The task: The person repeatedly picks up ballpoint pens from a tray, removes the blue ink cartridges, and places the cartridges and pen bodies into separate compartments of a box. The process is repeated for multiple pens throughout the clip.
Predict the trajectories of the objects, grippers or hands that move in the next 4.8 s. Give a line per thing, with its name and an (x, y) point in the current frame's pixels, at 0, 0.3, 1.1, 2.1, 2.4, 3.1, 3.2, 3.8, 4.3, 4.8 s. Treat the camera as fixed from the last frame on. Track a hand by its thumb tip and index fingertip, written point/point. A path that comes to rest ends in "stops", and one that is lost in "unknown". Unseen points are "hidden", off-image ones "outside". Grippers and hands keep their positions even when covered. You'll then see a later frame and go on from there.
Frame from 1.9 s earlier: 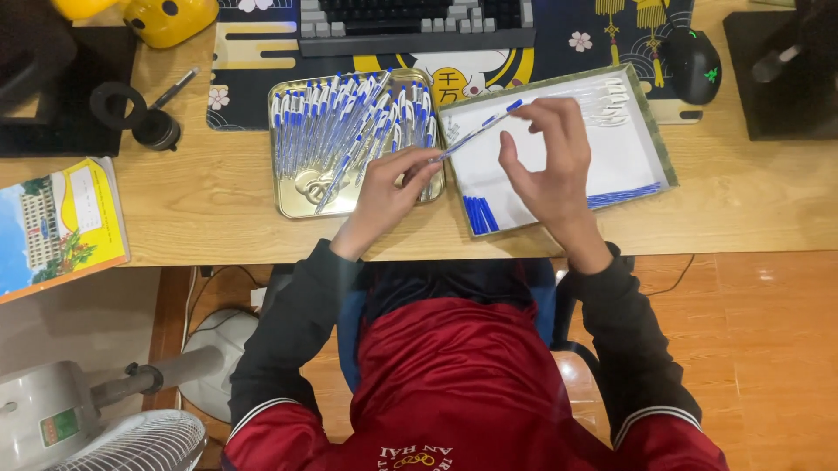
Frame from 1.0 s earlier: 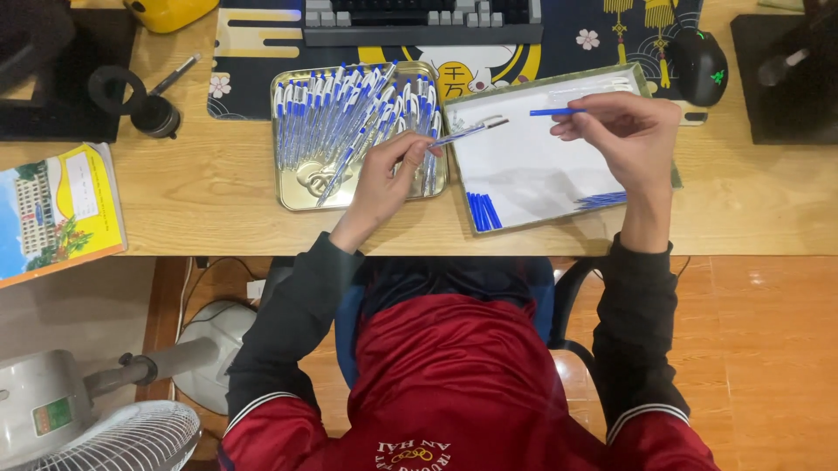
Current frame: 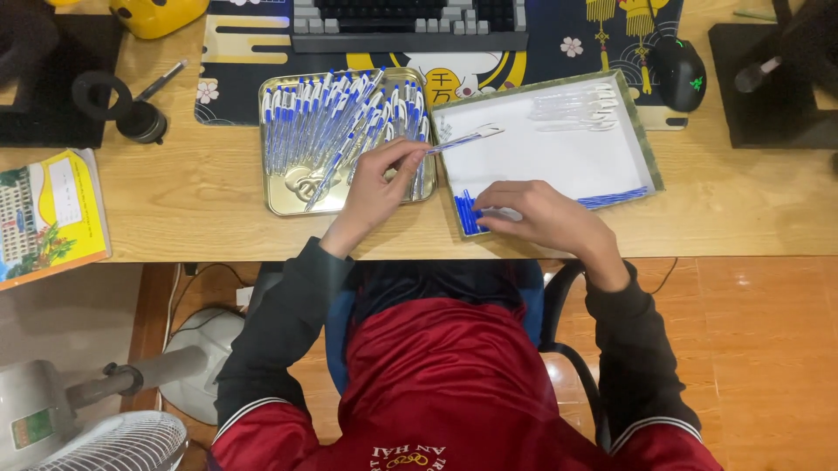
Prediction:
clear pen barrel with white clip: (461, 140) (464, 147) (458, 171) (444, 138) (451, 137) (443, 136) (444, 136) (444, 137) (458, 148) (450, 169)
thin blue ink cartridge: hidden hidden hidden (512, 143) (532, 133) (593, 174) (600, 186) (589, 197) (607, 191) (607, 191)
left hand: (423, 151)/(438, 146) (426, 157)/(441, 153) (431, 163)/(439, 152) (407, 139)/(414, 127) (412, 143)/(423, 131) (410, 143)/(419, 129) (410, 142)/(419, 130) (411, 141)/(420, 131) (421, 149)/(422, 129) (427, 156)/(426, 136)
right hand: (482, 224)/(474, 215) (509, 172)/(506, 162) (493, 190)/(483, 176) (540, 150)/(532, 143) (570, 133)/(564, 125) (631, 165)/(622, 161) (636, 175)/(629, 175) (584, 178)/(579, 177) (501, 173)/(493, 144) (482, 191)/(473, 181)

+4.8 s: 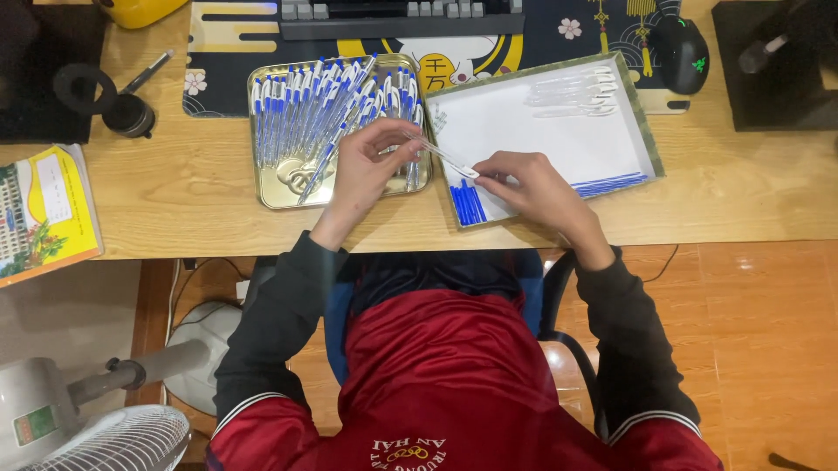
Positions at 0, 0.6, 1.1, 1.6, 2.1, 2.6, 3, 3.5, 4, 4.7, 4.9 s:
clear pen barrel with white clip: (445, 158) (445, 162) (421, 132) (413, 129) (414, 131) (524, 110) (576, 107) (574, 110) (573, 111) (565, 112) (565, 112)
left hand: (421, 145)/(420, 125) (422, 144)/(421, 125) (395, 124)/(393, 110) (384, 117)/(380, 105) (394, 124)/(392, 109) (400, 135)/(411, 121) (396, 131)/(411, 120) (395, 133)/(412, 122) (394, 140)/(391, 120) (372, 150)/(374, 151) (376, 156)/(365, 143)
right hand: (479, 181)/(469, 170) (479, 193)/(470, 184) (485, 162)/(481, 154) (454, 114)/(462, 122) (432, 140)/(424, 125) (536, 115)/(534, 104) (597, 100)/(597, 84) (597, 102)/(594, 85) (596, 97)/(592, 89) (587, 99)/(579, 93) (586, 100)/(578, 94)

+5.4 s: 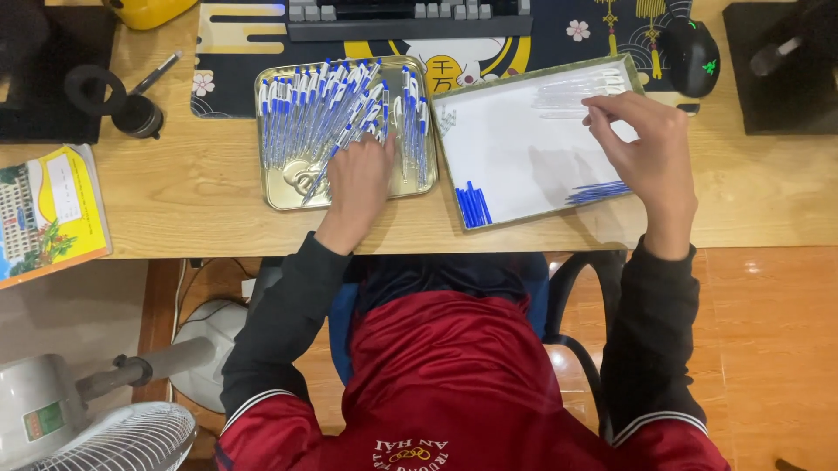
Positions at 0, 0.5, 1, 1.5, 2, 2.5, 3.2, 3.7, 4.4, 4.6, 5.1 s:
blue and white ballpoint pen: (399, 131) (396, 122) (419, 104) (485, 177) (471, 136) (480, 143) (475, 146) (479, 148) (485, 145) (506, 161) (512, 172)
left hand: (395, 137)/(378, 169) (409, 160)/(393, 178) (415, 151)/(423, 158) (461, 210)/(488, 202) (456, 180)/(470, 174) (463, 189)/(480, 183) (448, 173)/(472, 200) (455, 182)/(471, 208) (456, 189)/(464, 211) (467, 201)/(473, 224) (467, 201)/(473, 225)
right hand: (591, 110)/(583, 104) (567, 121)/(558, 118) (552, 128)/(540, 122) (491, 166)/(477, 150) (506, 152)/(488, 148) (478, 191)/(484, 203) (476, 198)/(482, 208) (474, 198)/(482, 206) (498, 172)/(490, 173) (545, 125)/(539, 94) (550, 145)/(545, 129)

